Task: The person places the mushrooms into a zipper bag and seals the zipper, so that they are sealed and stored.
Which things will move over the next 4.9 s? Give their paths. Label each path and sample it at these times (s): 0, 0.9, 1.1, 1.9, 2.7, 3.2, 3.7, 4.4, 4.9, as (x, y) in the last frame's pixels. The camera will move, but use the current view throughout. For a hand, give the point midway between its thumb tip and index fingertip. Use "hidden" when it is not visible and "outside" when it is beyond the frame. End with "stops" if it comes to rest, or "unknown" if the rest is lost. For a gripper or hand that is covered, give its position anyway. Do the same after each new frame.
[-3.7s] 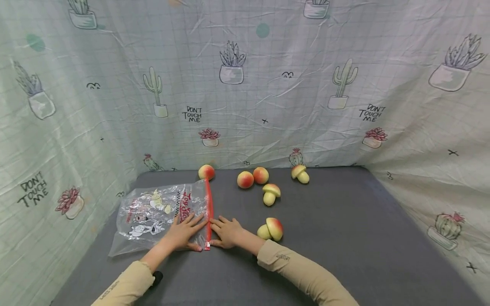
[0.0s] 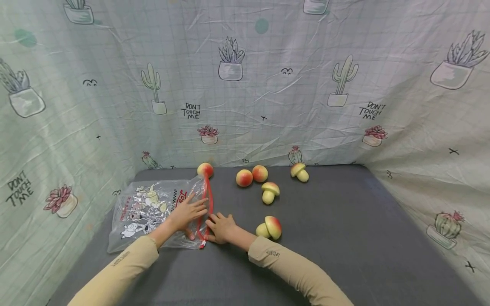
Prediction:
left hand: (198, 225) (191, 234) (192, 235) (191, 239) stops
right hand: (204, 232) (203, 232) (204, 233) (204, 233) (206, 233) (206, 233) (211, 232) (237, 236) (255, 238)

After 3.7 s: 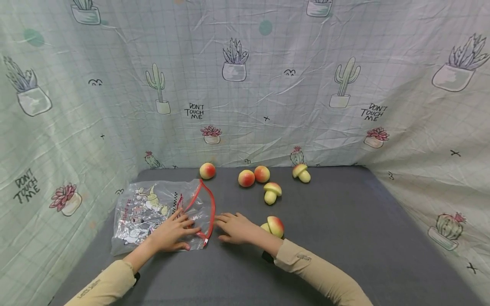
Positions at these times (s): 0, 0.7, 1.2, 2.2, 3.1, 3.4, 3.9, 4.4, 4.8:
yellow toy mushroom with reddish cap: (273, 227) (273, 227) (273, 227) (269, 227) (268, 226) (268, 227) (265, 225) (259, 220) (258, 218)
right hand: (214, 232) (240, 236) (258, 238) (259, 237) (261, 232) (261, 231) (256, 230) (250, 225) (248, 224)

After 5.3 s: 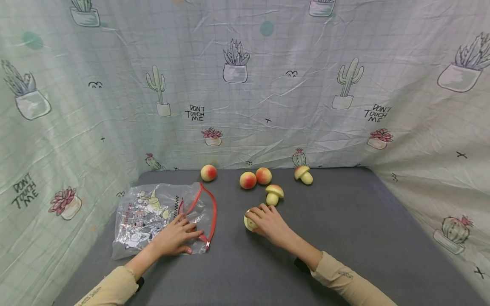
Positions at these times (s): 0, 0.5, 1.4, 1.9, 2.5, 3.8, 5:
yellow toy mushroom with reddish cap: (253, 220) (247, 217) (240, 217) (235, 216) (226, 212) (215, 205) (206, 205)
right hand: (247, 226) (244, 223) (241, 220) (237, 217) (227, 213) (216, 205) (207, 205)

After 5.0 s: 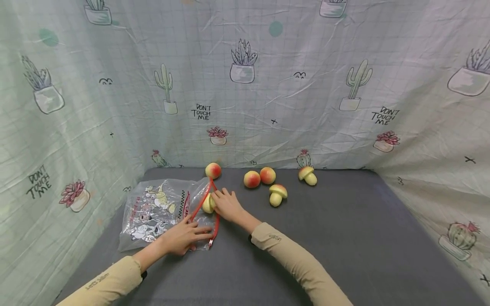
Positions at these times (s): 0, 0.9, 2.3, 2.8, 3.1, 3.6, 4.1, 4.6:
yellow toy mushroom with reddish cap: (211, 203) (213, 204) (211, 206) (210, 204) (208, 204) (205, 202) (202, 200) (199, 199)
right hand: (211, 203) (218, 210) (219, 216) (218, 215) (215, 215) (210, 215) (206, 212) (204, 211)

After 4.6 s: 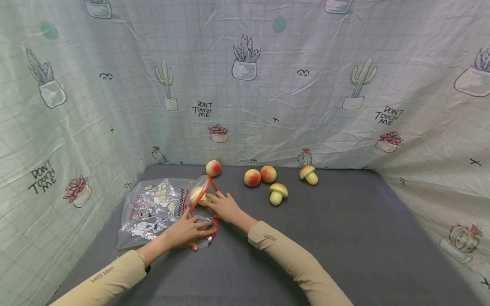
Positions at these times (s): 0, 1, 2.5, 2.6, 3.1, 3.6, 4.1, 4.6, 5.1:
right hand: (204, 209) (208, 211) (204, 208) (204, 208) (203, 210) (203, 210) (206, 210) (213, 209) (228, 213)

